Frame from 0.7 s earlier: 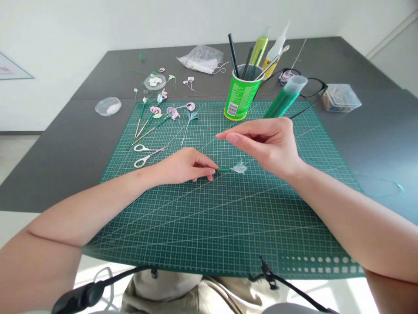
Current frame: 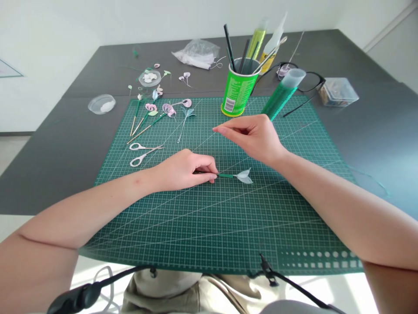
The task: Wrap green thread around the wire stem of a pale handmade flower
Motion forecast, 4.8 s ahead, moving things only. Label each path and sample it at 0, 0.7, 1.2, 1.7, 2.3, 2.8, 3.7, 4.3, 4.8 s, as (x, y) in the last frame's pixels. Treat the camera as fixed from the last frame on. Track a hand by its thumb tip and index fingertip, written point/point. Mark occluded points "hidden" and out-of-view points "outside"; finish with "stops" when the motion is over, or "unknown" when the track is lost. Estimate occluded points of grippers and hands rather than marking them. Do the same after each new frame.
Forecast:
pale blue handmade flower on a wire stem: (227, 175) (227, 173) (227, 171) (226, 166) (225, 157) (227, 173) (213, 146) (216, 132) (213, 127)
left hand: (213, 178)/(213, 181) (215, 175)/(216, 177) (214, 171)/(215, 173) (214, 168)/(212, 169) (213, 157)/(212, 160) (216, 173)/(221, 173) (204, 148)/(207, 146) (208, 141)/(208, 139) (207, 135)/(206, 137)
right hand: (216, 130)/(213, 135) (220, 125)/(220, 134) (219, 129)/(218, 136) (222, 125)/(220, 132) (219, 131)/(217, 137) (231, 115)/(226, 122) (237, 113)/(238, 123) (242, 114)/(236, 111) (225, 128)/(213, 124)

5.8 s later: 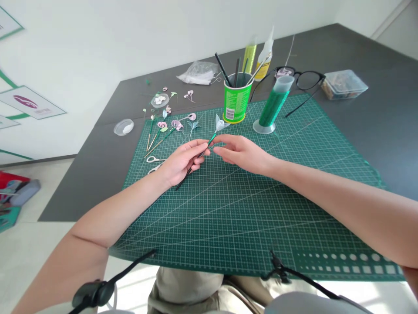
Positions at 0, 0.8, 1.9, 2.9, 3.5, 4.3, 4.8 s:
pale blue handmade flower on a wire stem: (212, 138) (222, 162) (231, 173) (221, 148) (216, 142) (228, 172) (229, 174)
left hand: (212, 146)/(208, 147) (218, 165)/(215, 166) (224, 179)/(217, 175) (216, 156)/(212, 149) (210, 149)/(210, 143) (222, 175)/(222, 177) (222, 176)/(222, 185)
right hand: (210, 150)/(207, 152) (218, 149)/(218, 157) (216, 139)/(218, 144) (220, 154)/(221, 156) (224, 172)/(220, 182) (236, 140)/(212, 141) (238, 137)/(215, 140)

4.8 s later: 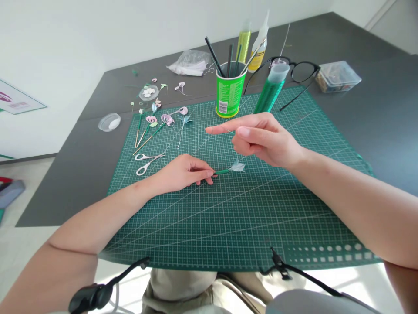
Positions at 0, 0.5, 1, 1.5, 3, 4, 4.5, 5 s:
pale blue handmade flower on a wire stem: (222, 172) (224, 175) (225, 175) (221, 160) (223, 167) (218, 156) (206, 139) (201, 132)
left hand: (214, 174)/(215, 183) (216, 180)/(217, 182) (216, 180)/(212, 180) (209, 164)/(204, 166) (214, 172)/(211, 172) (210, 164)/(209, 160) (206, 150)/(198, 144) (199, 143)/(199, 141)
right hand: (230, 132)/(205, 135) (223, 125)/(207, 131) (217, 131)/(206, 134) (217, 141)/(208, 142) (224, 124)/(208, 134) (228, 118)/(215, 154) (226, 118)/(215, 155) (217, 147)/(210, 158)

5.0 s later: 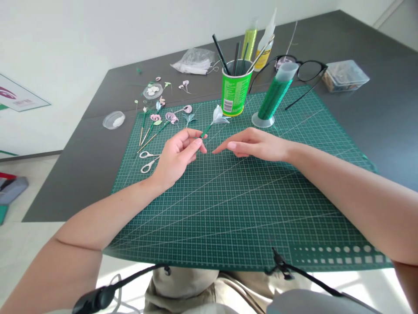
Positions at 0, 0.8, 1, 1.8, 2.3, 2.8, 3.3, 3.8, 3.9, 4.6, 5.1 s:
pale blue handmade flower on a wire stem: (207, 130) (201, 123) (200, 123) (203, 125) (214, 153) (225, 168) (228, 171) stops
left hand: (205, 141)/(205, 139) (203, 133)/(200, 134) (203, 134)/(200, 135) (205, 136)/(201, 135) (217, 155)/(211, 154) (221, 174)/(218, 173) (221, 177)/(215, 177) (222, 179)/(216, 180) stops
right hand: (224, 145)/(215, 157) (232, 117)/(237, 131) (228, 125)/(234, 132) (215, 143)/(206, 138) (215, 149)/(217, 157) (222, 140)/(213, 147) (221, 138)/(209, 142) stops

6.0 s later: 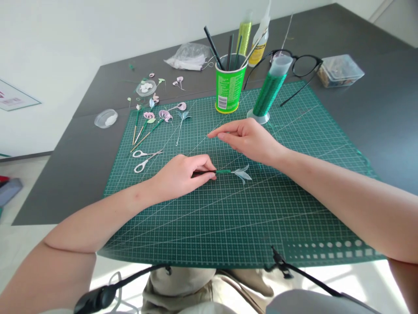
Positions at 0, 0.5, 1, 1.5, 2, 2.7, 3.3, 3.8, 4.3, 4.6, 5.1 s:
pale blue handmade flower on a wire stem: (223, 172) (221, 162) (212, 139) (207, 132) (209, 139) (212, 142) (213, 144) (212, 143) (215, 151) (216, 153) (219, 157)
left hand: (214, 175)/(211, 176) (211, 166)/(208, 168) (203, 147)/(202, 147) (201, 141)/(199, 139) (202, 147)/(201, 144) (203, 150)/(206, 148) (203, 151)/(203, 149) (203, 150)/(202, 148) (203, 154)/(206, 155) (204, 156)/(206, 159) (208, 158)/(209, 162)
right hand: (217, 136)/(207, 140) (217, 139)/(206, 141) (217, 144)/(207, 148) (219, 166)/(210, 173) (221, 169)/(206, 173) (222, 180)/(216, 183) (222, 181)/(214, 185) (221, 181)/(214, 185) (228, 135)/(208, 141) (223, 117)/(212, 117) (227, 117)/(212, 120)

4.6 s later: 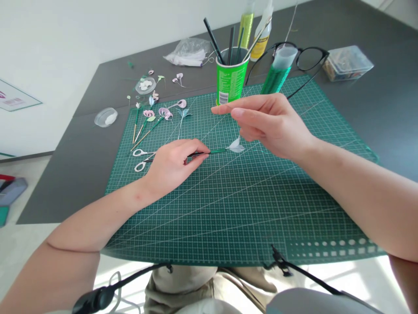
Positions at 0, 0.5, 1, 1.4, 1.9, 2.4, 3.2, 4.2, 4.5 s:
pale blue handmade flower on a wire stem: (217, 151) (220, 155) (223, 162) (224, 164) (225, 164) (222, 159) (202, 127) (202, 126) (204, 129)
left hand: (205, 154)/(207, 157) (209, 157)/(210, 160) (213, 163)/(213, 165) (212, 168)/(212, 167) (212, 166)/(212, 167) (211, 164)/(209, 160) (198, 138)/(193, 135) (199, 136)/(198, 134) (201, 141)/(200, 137)
right hand: (224, 113)/(212, 114) (229, 113)/(213, 117) (223, 118)/(211, 122) (218, 124)/(209, 127) (233, 94)/(211, 136) (225, 103)/(214, 143) (216, 118)/(214, 150) (237, 104)/(231, 120) (225, 132)/(207, 129)

